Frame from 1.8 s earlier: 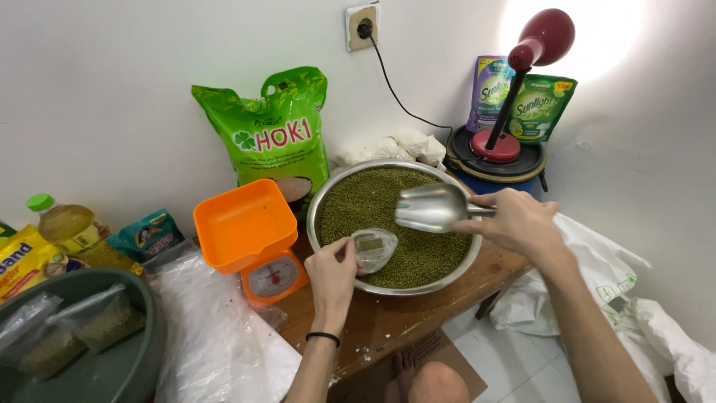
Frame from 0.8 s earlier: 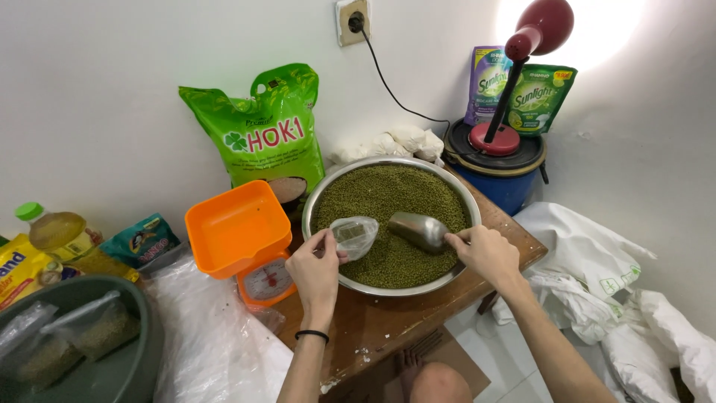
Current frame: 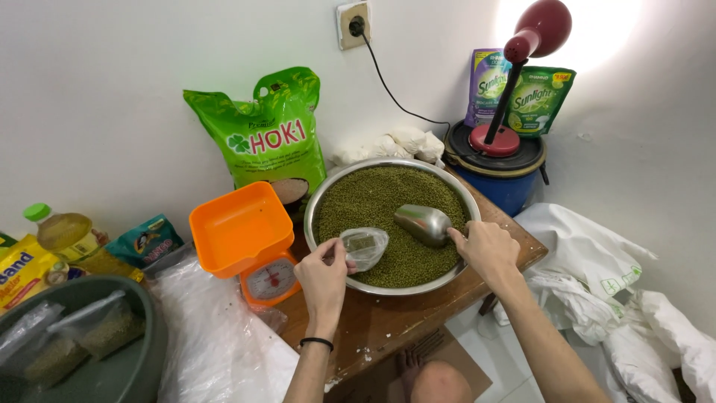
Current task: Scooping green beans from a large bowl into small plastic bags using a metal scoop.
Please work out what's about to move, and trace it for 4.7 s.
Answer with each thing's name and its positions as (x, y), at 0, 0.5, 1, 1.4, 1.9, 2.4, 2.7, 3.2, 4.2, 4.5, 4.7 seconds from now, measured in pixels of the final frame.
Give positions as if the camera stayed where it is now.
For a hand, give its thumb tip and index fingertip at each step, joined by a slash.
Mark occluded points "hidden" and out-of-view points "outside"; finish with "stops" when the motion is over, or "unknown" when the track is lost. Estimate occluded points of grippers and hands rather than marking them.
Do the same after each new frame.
metal scoop: (431, 226) (427, 232) (420, 237) stops
small clear plastic bag of beans: (364, 249) (364, 250) (366, 253) (364, 251) (335, 212) (240, 216) (244, 226) (247, 237) (245, 230) stops
left hand: (339, 243)/(341, 240) (340, 246)/(341, 243) (345, 245)/(347, 242) (343, 246)/(340, 242) (299, 200)/(306, 203) (195, 212)/(202, 213) (199, 223)/(206, 219) (212, 230)/(212, 232) (111, 393)/(102, 376) outside outside
right hand: (450, 233)/(464, 242) (449, 231)/(468, 233) (376, 245)/(375, 236) (380, 238)/(376, 231) (350, 200)/(347, 195) (250, 199)/(245, 193) (255, 207)/(251, 203) (251, 218)/(259, 212) (432, 231)/(422, 241) (445, 245)/(432, 254) (433, 253)/(419, 261)

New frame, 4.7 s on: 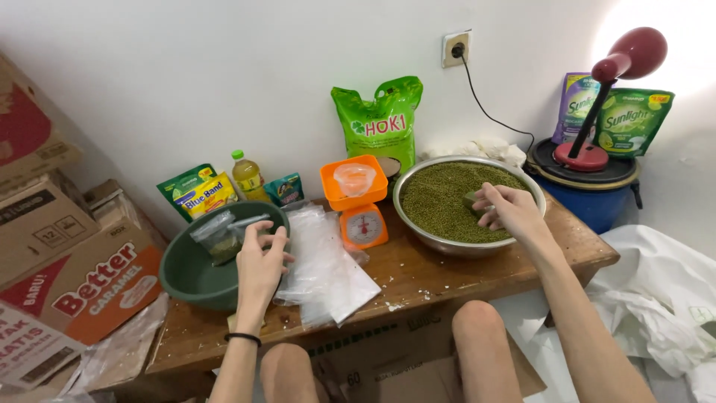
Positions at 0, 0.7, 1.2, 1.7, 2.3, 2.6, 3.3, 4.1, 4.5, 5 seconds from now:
metal scoop: (474, 201) (474, 201) (474, 201) (474, 201) (474, 201) (474, 201) (487, 199) (506, 201) (513, 195) (500, 209)
small clear plastic bag of beans: (355, 180) (355, 180) (355, 180) (355, 180) (379, 148) (423, 176) (437, 210) stops
left hand: (282, 228)/(272, 226) (318, 202)/(311, 199) (329, 168)/(321, 173) (346, 171)/(337, 177) (364, 140)/(364, 145) (408, 166)/(409, 173) (420, 199)/(419, 207) stops
right hand: (484, 186)/(475, 197) (405, 176)/(407, 185) (367, 164)/(376, 164) (362, 171)/(366, 172) (386, 133)/(387, 134) (435, 162)/(435, 162) (498, 201)/(503, 205) (520, 209)/(532, 211) (546, 200)/(545, 200) (519, 213)/(521, 210)

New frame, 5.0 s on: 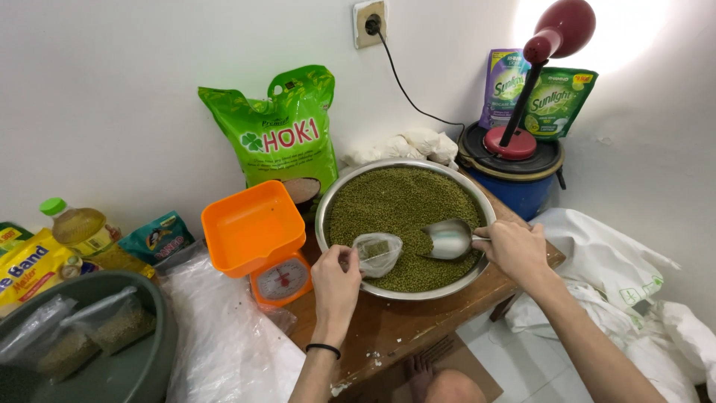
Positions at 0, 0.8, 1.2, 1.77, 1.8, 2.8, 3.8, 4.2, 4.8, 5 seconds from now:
metal scoop: (453, 240) (454, 234) (454, 232) (437, 236) (435, 235) (419, 228) (449, 234) (464, 240) stops
small clear plastic bag of beans: (377, 254) (378, 256) (379, 257) (380, 258) (380, 258) (381, 260) (383, 257) (387, 256) (386, 258) (388, 241)
left hand: (351, 250)/(355, 256) (354, 246)/(352, 246) (357, 245)/(357, 248) (361, 246)/(365, 244) (361, 246)/(365, 244) (362, 246)/(363, 240) (359, 247)/(361, 246) (363, 247)/(362, 246) (371, 252)/(370, 257) (367, 233)/(367, 241)
right hand: (477, 242)/(476, 234) (479, 247)/(480, 235) (481, 246)/(481, 232) (470, 244)/(464, 228) (468, 243)/(462, 228) (452, 232)/(449, 215) (474, 250)/(478, 237) (416, 235)/(415, 230) (403, 249)/(403, 255) (408, 234)/(405, 239)

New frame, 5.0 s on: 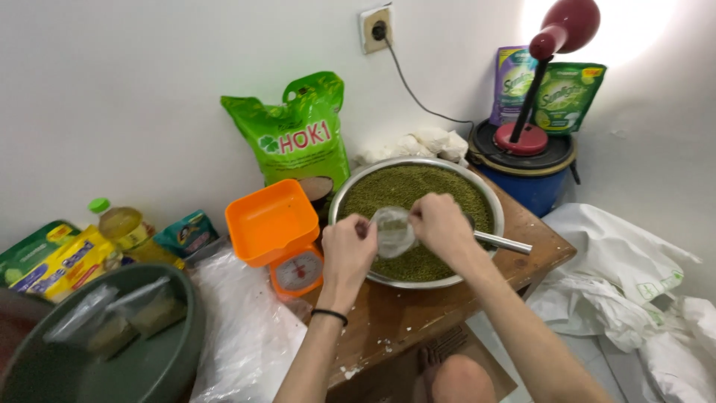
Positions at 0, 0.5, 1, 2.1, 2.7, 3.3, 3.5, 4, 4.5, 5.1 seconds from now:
small clear plastic bag of beans: (393, 232) (314, 190) (260, 216) (273, 224) (273, 224) (273, 224) (273, 224) (273, 224) (271, 221) (275, 191)
left hand: (372, 224)/(373, 232) (282, 180)/(284, 192) (226, 213)/(229, 224) (227, 236)/(220, 242) (176, 309)/(174, 303) (172, 321)/(166, 311) (187, 306)/(184, 299) (224, 230)/(224, 232) (255, 222)/(246, 223) (245, 188)/(253, 193)
right hand: (412, 225)/(410, 230) (337, 172)/(334, 172) (280, 193)/(276, 194) (285, 201)/(305, 207) (369, 208)/(381, 238) (361, 226)/(378, 246) (351, 224)/(363, 241) (307, 213)/(311, 212) (281, 212)/(289, 210) (286, 180)/(286, 173)

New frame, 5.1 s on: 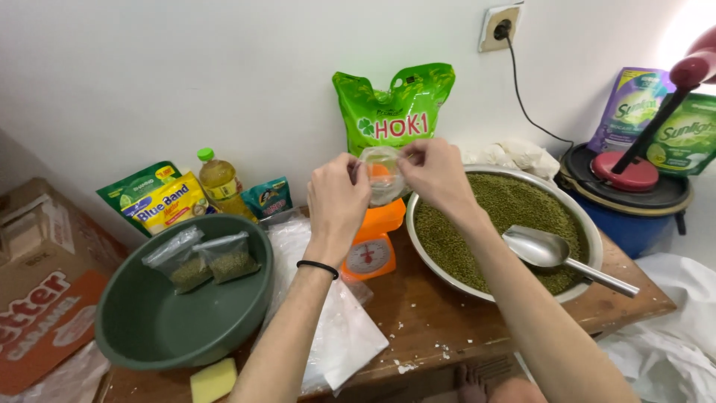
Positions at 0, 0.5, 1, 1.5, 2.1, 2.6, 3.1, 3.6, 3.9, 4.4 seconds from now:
small clear plastic bag of beans: (383, 176) (473, 227) (482, 256) stops
left hand: (359, 167)/(362, 174) (453, 214)/(452, 225) (459, 245)/(460, 251) (452, 247)/(454, 256) (451, 249)/(453, 258) (449, 247)/(452, 255) (451, 247)/(453, 255) (452, 246)/(452, 253) (453, 244)/(452, 249) (455, 241)/(458, 243)
right hand: (392, 167)/(391, 160) (486, 220)/(484, 213) (530, 247)/(528, 242) (553, 260)/(568, 263) (580, 247)/(585, 247) (579, 243)/(584, 257) (567, 249)/(570, 259) (574, 251)/(575, 258) (583, 245)/(586, 252) (576, 235)/(577, 243)

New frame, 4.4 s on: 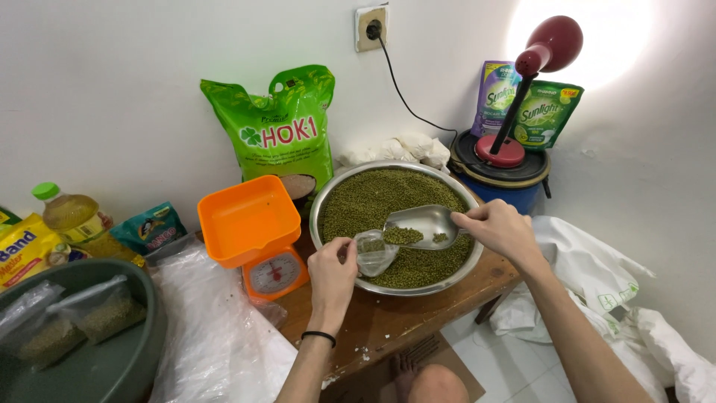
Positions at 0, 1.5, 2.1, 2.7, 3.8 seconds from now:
small clear plastic bag of beans: (374, 253) (374, 253) (376, 255) (374, 246) (242, 214)
left hand: (350, 241)/(355, 243) (351, 246)/(356, 249) (352, 246)/(355, 248) (354, 243)/(353, 248) (213, 208)/(214, 217)
right hand: (454, 217)/(458, 223) (455, 241)/(454, 235) (436, 235)/(434, 231) (390, 237)/(388, 238) (261, 196)/(258, 196)

